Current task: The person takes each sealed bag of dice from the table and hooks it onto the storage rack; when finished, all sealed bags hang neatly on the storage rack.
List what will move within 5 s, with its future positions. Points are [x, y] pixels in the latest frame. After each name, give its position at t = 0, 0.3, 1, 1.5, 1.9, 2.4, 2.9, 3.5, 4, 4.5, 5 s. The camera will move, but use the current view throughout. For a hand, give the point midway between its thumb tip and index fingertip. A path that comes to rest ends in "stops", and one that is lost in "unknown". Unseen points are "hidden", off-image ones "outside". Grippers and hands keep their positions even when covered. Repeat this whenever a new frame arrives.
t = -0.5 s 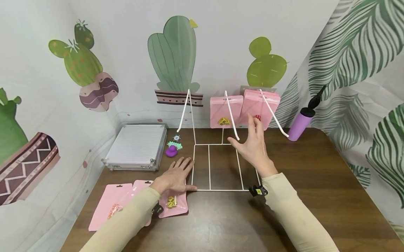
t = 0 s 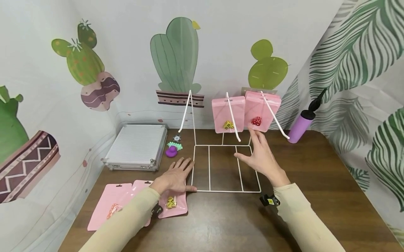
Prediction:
right hand: [243, 141] [247, 150] [252, 162] [253, 170] [254, 174] [254, 176] stops

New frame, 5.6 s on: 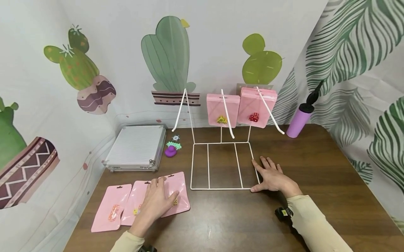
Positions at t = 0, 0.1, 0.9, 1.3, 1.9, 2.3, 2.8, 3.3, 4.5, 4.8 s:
pink bag of yellow dice: [174, 193] [175, 193] [174, 194] [174, 196] [174, 195] [175, 195] [176, 193] [180, 191] [201, 186] [212, 182]
left hand: [171, 185] [171, 185] [171, 188] [171, 188] [170, 187] [171, 187] [171, 184] [175, 181] [197, 177] [207, 174]

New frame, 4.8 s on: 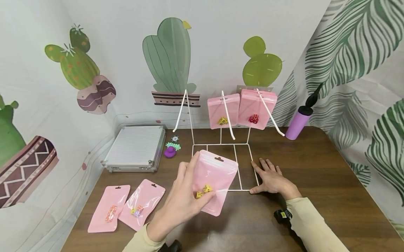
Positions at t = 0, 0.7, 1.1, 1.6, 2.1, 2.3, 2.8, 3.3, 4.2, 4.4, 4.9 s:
pink bag of yellow dice: [212, 183] [227, 172] [230, 167] [229, 162] [228, 144] [226, 132] [223, 116] stops
left hand: [207, 174] [220, 163] [222, 158] [223, 154] [222, 136] [220, 126] [218, 111] [217, 113] [214, 124] [211, 128] [201, 144]

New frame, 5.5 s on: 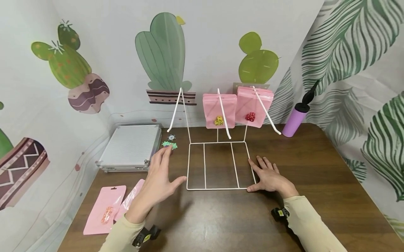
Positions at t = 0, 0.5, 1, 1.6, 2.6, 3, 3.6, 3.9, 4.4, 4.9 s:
pink bag of multicolored dice: [131, 198] [131, 198] [131, 198] [137, 204] [139, 204] [140, 204] [139, 208] [137, 201] [134, 195] [136, 186]
left hand: [179, 161] [157, 175] [141, 188] [140, 195] [140, 196] [141, 194] [142, 193] [143, 185] [146, 177] [153, 167]

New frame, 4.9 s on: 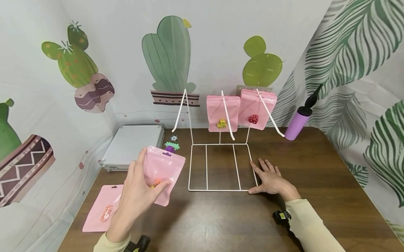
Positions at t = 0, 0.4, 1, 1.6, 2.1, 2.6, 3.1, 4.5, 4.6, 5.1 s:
pink bag of multicolored dice: [160, 176] [165, 167] [170, 158] [170, 153] [173, 149] [175, 141] [184, 112] stops
left hand: [157, 166] [161, 158] [165, 150] [166, 144] [170, 141] [174, 132] [181, 104] [164, 122] [159, 126] [139, 148]

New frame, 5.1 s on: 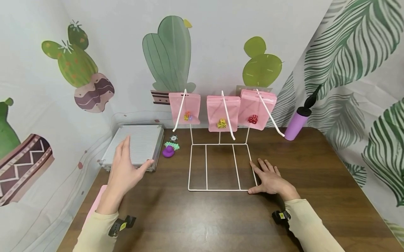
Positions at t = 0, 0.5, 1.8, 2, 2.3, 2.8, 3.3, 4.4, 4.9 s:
pink bag of orange dice: [97, 202] [97, 202] [97, 202] [114, 205] [114, 205] [114, 205] [113, 206] [114, 200] [123, 192]
left hand: [140, 148] [122, 168] [104, 196] [105, 198] [106, 200] [105, 204] [103, 202] [103, 200] [108, 193]

